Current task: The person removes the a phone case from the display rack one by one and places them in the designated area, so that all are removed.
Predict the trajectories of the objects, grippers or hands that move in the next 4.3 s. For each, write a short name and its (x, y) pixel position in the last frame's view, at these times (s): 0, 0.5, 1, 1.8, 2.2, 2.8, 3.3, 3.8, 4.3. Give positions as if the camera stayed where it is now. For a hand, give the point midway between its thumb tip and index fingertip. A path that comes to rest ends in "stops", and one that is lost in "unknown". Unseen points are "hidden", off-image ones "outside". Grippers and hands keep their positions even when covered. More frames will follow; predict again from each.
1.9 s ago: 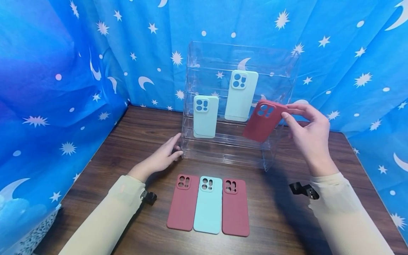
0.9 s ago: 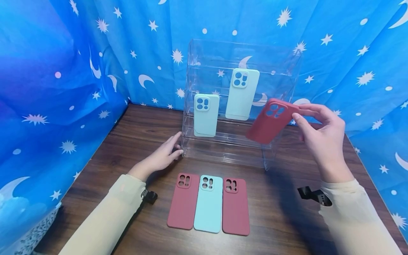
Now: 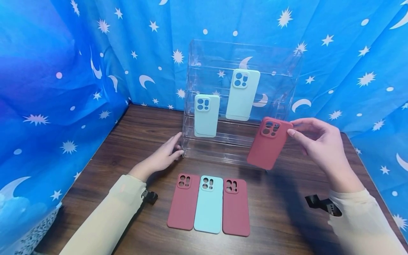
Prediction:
dark red phone case: (270, 143) (267, 165) (266, 182) (262, 202) (262, 205) (262, 209) stops
right hand: (292, 127) (285, 143) (279, 158) (272, 179) (271, 183) (272, 186) (273, 184) (268, 175) (261, 170)

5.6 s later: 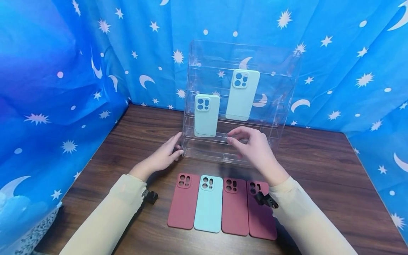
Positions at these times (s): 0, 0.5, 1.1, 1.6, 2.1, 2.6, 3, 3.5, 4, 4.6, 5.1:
mint green phone case: (207, 115) (207, 115) (207, 115) (207, 115) (207, 115) (207, 115) (206, 117) (207, 118) (209, 117) (213, 116) (219, 116)
right hand: (230, 137) (227, 124) (225, 114) (224, 106) (222, 103) (219, 102) (220, 103) (220, 103) (223, 104) (229, 104) (237, 105)

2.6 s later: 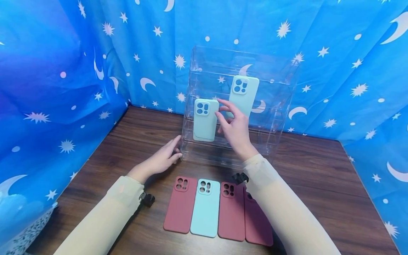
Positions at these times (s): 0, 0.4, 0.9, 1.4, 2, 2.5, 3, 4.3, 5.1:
mint green phone case: (205, 120) (206, 120) (206, 121) (208, 120) (213, 120) (218, 120) (224, 122) (241, 139) (251, 151)
right hand: (219, 107) (220, 107) (220, 107) (223, 108) (228, 109) (237, 109) (245, 112) (264, 129) (272, 137)

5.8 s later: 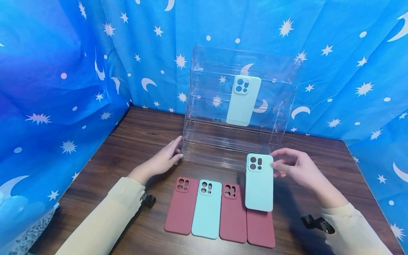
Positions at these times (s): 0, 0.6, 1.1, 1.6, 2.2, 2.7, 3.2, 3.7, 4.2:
mint green phone case: (259, 182) (275, 203) (291, 210) (289, 213) (288, 213) (287, 216) stops
right hand: (273, 159) (282, 177) (300, 186) (298, 189) (297, 190) (296, 191) (292, 182) (278, 163) (261, 143)

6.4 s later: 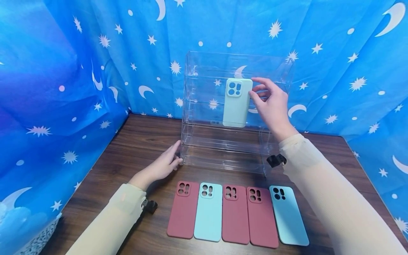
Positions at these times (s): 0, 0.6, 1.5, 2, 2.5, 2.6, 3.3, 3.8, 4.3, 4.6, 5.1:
mint green phone case: (237, 102) (238, 103) (250, 100) (254, 105) (263, 118) (266, 121) (297, 139) (311, 153) (312, 182) (317, 195) (318, 212)
right hand: (253, 84) (253, 86) (269, 85) (277, 91) (287, 103) (290, 105) (322, 126) (336, 140) (330, 165) (327, 175) (325, 189)

